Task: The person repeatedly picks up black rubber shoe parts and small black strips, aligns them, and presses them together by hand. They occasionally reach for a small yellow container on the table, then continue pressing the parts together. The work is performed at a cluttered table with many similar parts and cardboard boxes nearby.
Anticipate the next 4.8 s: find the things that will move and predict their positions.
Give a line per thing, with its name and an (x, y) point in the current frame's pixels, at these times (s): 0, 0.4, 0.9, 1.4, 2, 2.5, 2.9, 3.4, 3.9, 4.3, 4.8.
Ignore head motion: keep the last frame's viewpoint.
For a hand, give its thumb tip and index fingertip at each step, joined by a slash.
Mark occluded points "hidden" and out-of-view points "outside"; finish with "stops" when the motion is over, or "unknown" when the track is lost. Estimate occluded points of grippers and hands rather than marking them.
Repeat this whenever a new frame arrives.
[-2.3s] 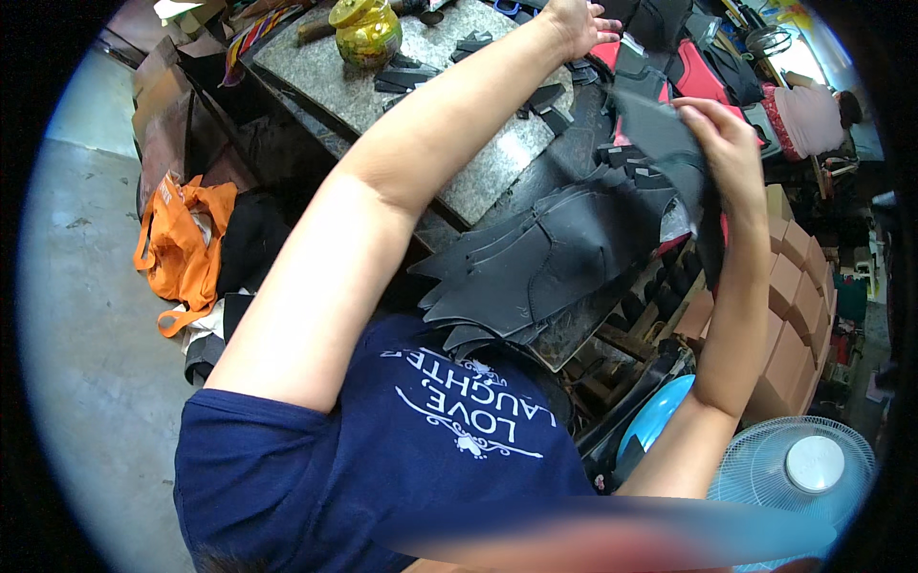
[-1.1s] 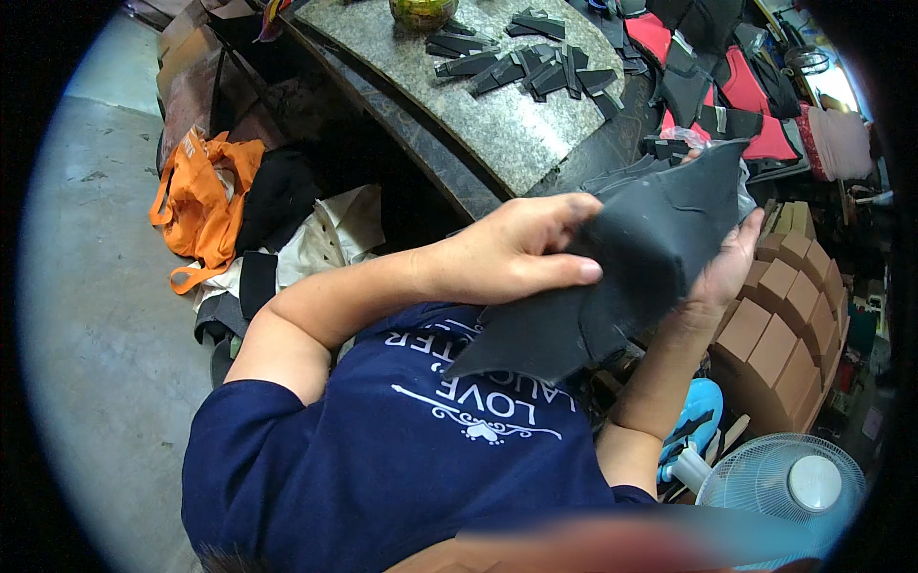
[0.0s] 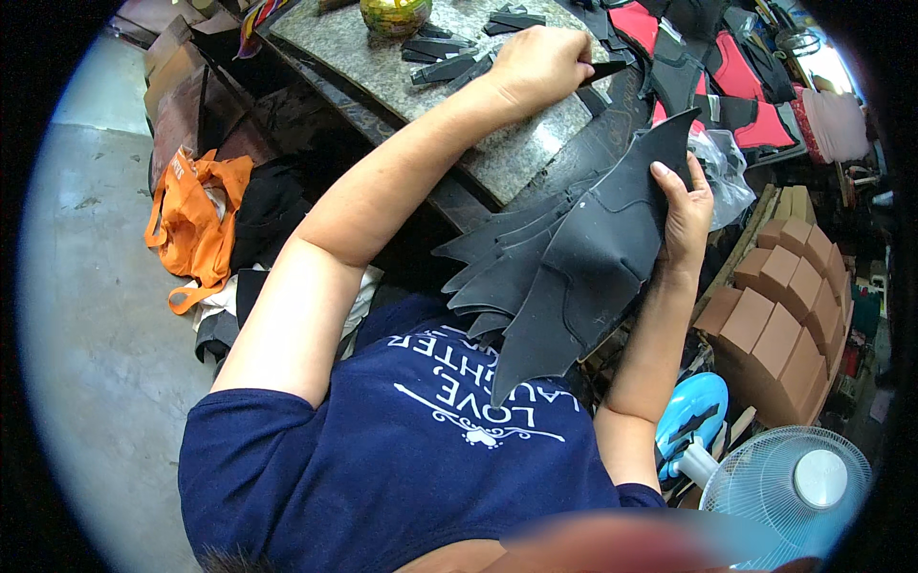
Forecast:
black rubber shoe upper: (600, 258) (595, 252) (591, 249) (594, 249) (593, 251) (593, 246) (597, 250) (599, 260) (617, 285) (715, 367) (647, 226)
small black strip: (605, 70) (615, 88) (629, 103) (632, 103) (633, 105) (630, 108) (635, 115) (636, 125) (684, 167) (822, 276) hidden
left hand: (590, 72)/(581, 60) (611, 96)/(606, 85) (621, 107)/(617, 98) (620, 110)/(624, 91) (618, 115)/(625, 99) (622, 145)/(625, 114) (625, 155)/(631, 132) (639, 150)/(630, 146) (673, 212)/(666, 200) (572, 426)/(649, 345) (511, 307)/(567, 225)
right hand: (655, 164)/(663, 142) (649, 155)/(658, 140) (639, 152)/(647, 134) (636, 154)/(644, 137) (634, 156)/(642, 139) (635, 154)/(640, 140) (649, 134)/(651, 137) (647, 139)/(649, 143) (720, 144)/(704, 147) (854, 258)/(832, 245) (701, 166)/(761, 151)

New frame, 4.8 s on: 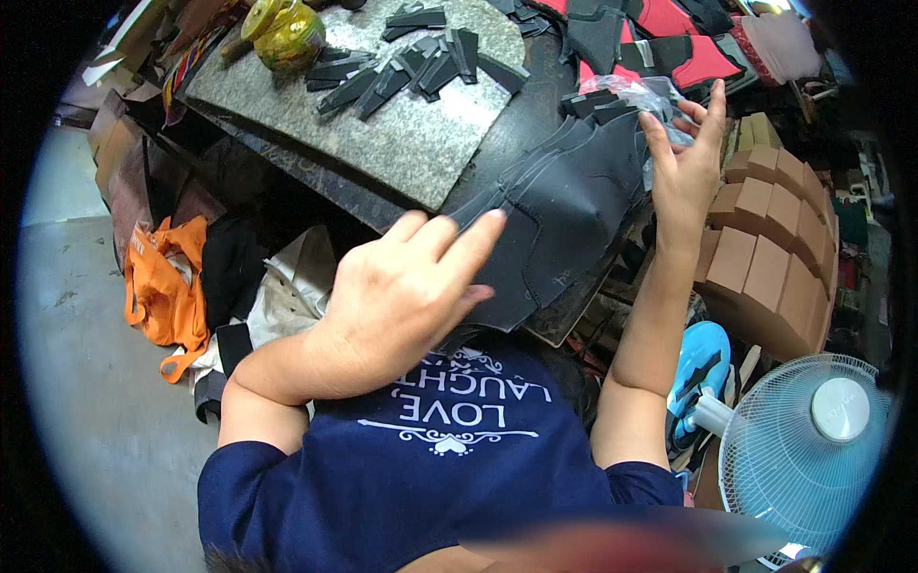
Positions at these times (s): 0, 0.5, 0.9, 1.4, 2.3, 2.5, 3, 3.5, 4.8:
black rubber shoe upper: (595, 32) (595, 32) (595, 32) outside (542, 221) (541, 216) (539, 214) (538, 215) (529, 214)
small black strip: (466, 54) (466, 54) (466, 54) (466, 54) (466, 54) (466, 54) (466, 54) (469, 52) (531, 54)
left hand: (466, 312)/(499, 217) (525, 316)/(571, 213) unknown
right hand: (640, 117)/(702, 86) (596, 125)/(598, 72) (562, 13)/outside (729, 2)/outside (600, 114)/(601, 84) (584, 117)/(588, 91) (588, 110)/(587, 90) (584, 111)/(583, 91) (566, 118)/(565, 96)

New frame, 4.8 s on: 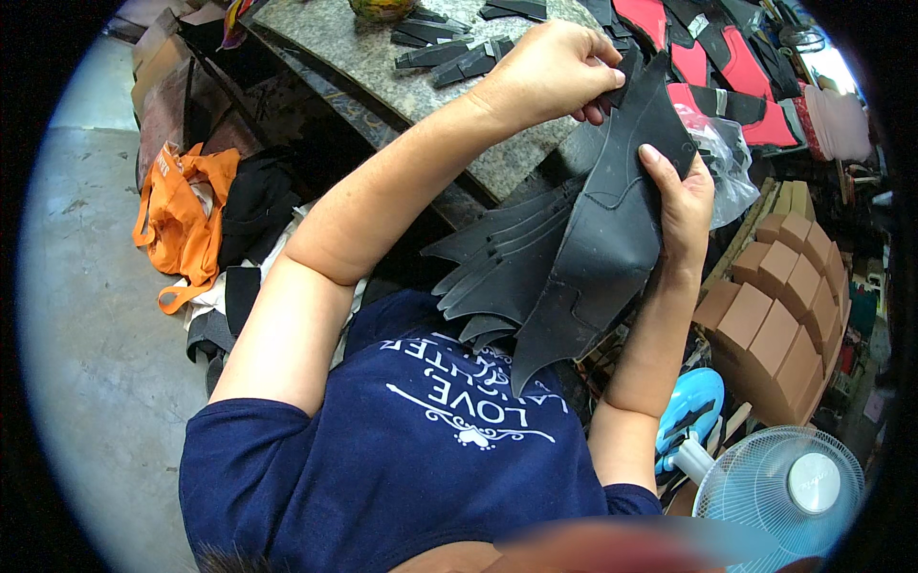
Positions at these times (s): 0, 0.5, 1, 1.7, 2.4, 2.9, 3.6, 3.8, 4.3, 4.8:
black rubber shoe upper: (605, 232) (606, 232) (604, 235) (615, 257) (603, 277) (599, 284) (619, 295) (627, 351) (622, 254) (585, 242)
small black strip: (627, 74) (628, 75) (630, 76) (646, 105) (669, 124) (679, 135) (705, 197) (741, 265) hidden hidden
left hand: (619, 78)/(615, 67) (622, 80)/(619, 64) (630, 115)/(624, 76) (642, 143)/(647, 123) (673, 158)/(667, 151) (683, 160)/(672, 158) (695, 242)/(681, 219) (718, 327)/(698, 284) (543, 325)/(599, 207) (579, 322)/(652, 237)
right hand: (645, 146)/(646, 124) (645, 147)/(648, 124) (644, 147)/(646, 123) (668, 115)/(668, 119) (691, 127)/(695, 114) (694, 142)/(710, 140) (749, 188)/(740, 189) (790, 253)/(772, 257) (752, 163)/(745, 166) (630, 153)/(665, 99)

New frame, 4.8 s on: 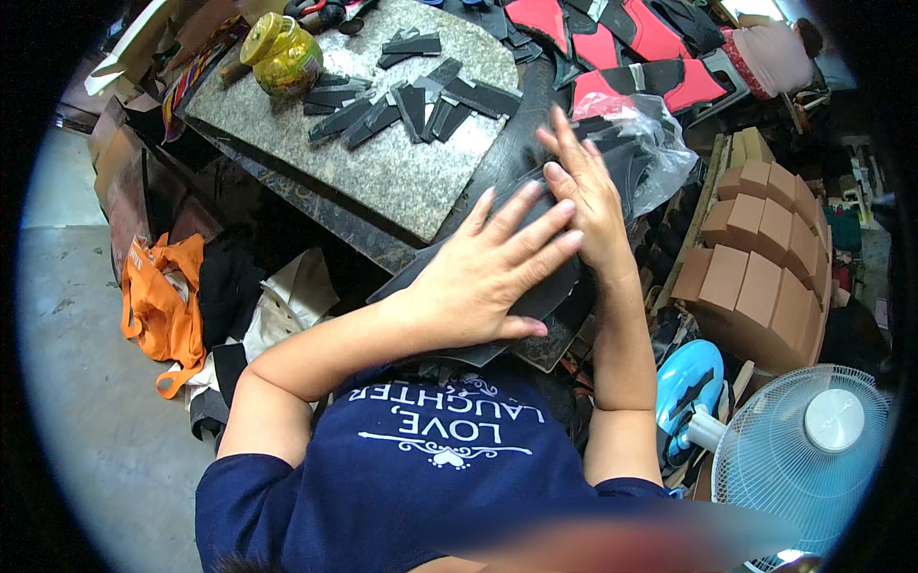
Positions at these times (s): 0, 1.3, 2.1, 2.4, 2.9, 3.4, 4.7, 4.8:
black and red shoe upper: (650, 80) (650, 80) (650, 80) (650, 80) (650, 80) (650, 80) (659, 219) (668, 219)
left hand: (534, 335)/(583, 236) (528, 189)/(552, 189) (527, 173)/(533, 170) (519, 163)/(521, 172) (442, 169)/(417, 170) (421, 168)/(403, 154) (501, 303)/(544, 234) (504, 311)/(543, 243)
right hand: (542, 160)/(566, 95) (600, 351)/(545, 150) (661, 369)/(528, 184) (692, 329)/(532, 185) (715, 116)/(720, 96) (684, 90)/(710, 101) (780, 227)/(755, 143) (776, 213)/(735, 128)

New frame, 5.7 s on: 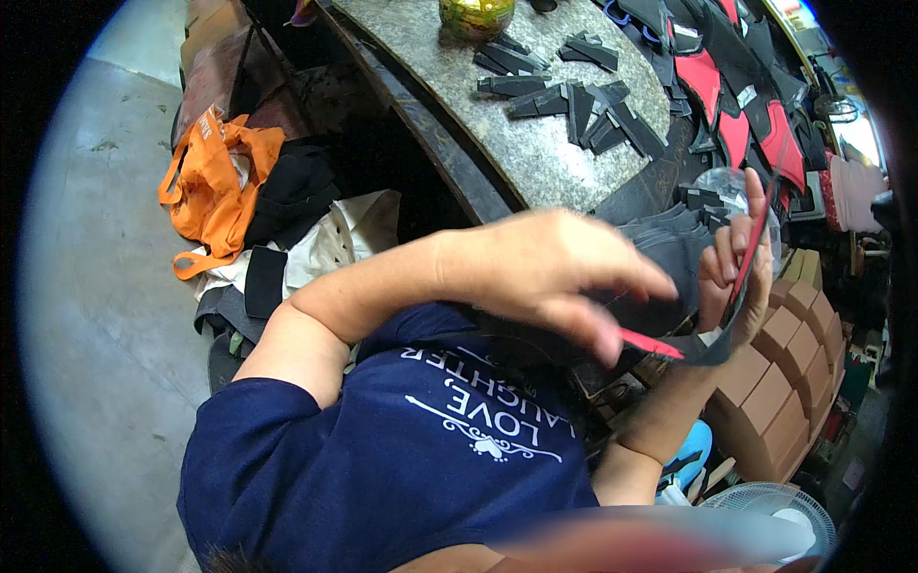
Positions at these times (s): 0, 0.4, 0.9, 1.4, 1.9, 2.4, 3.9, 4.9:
black and red shoe upper: (710, 347) (670, 308) (674, 321) (665, 335) (658, 374) (650, 375) (637, 372) (635, 383)
small black strip: (578, 113) (585, 119) (594, 128) (604, 138) (647, 195) (658, 212) (674, 221) (682, 238)
left hand: (592, 371)/(659, 285) (586, 117)/(575, 89) (571, 97)/(578, 82) (594, 110)/(613, 107) (647, 185)/(652, 174) (652, 196)/(661, 188) (663, 258)/(690, 197) (671, 268)/(672, 249)
right hand: (761, 253)/(752, 174) (731, 231)/(731, 212) (738, 257)/(741, 206) (748, 236)/(730, 228) (690, 259)/(701, 240) (677, 259)/(693, 244) (687, 257)/(688, 259) (687, 248)/(691, 252)

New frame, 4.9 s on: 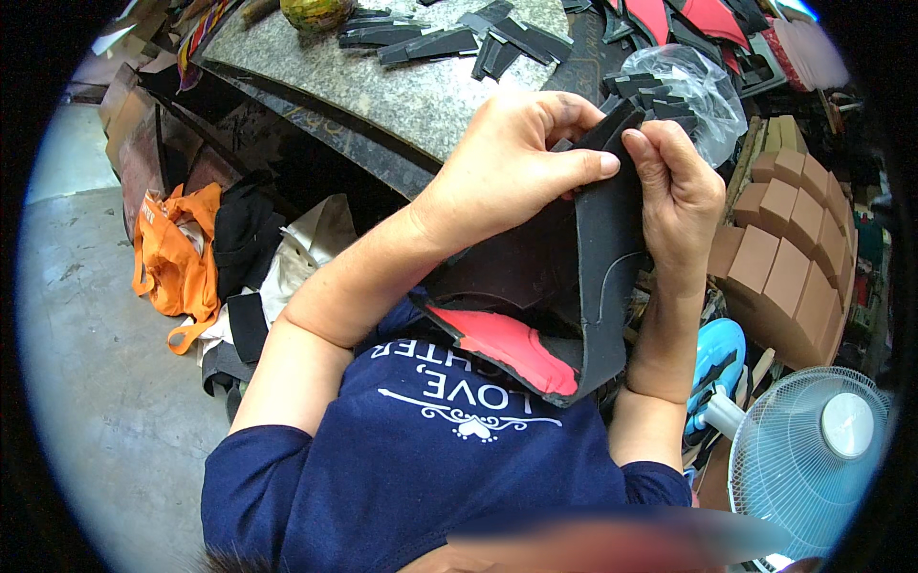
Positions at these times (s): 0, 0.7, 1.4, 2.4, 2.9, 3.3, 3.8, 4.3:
black and red shoe upper: (605, 308) (592, 349) (576, 351) (651, 243) (597, 179) stops
small black strip: (608, 126) (633, 156) (641, 165) (726, 113) hidden hidden hidden hidden
left hand: (611, 164)/(608, 144) (635, 191)/(636, 177) (628, 193)/(629, 183) (550, 316)/(604, 201) (566, 303)/(646, 244) (564, 298)/(616, 207) (566, 272)/(608, 175) (562, 276)/(607, 182)
right hand: (622, 137)/(631, 139) (648, 157)/(659, 156) (656, 168)/(676, 160) (754, 116)/(741, 109) (693, 130)/(723, 103) (666, 139)/(672, 94) (595, 87)/(587, 46) (636, 60)/(632, 32)

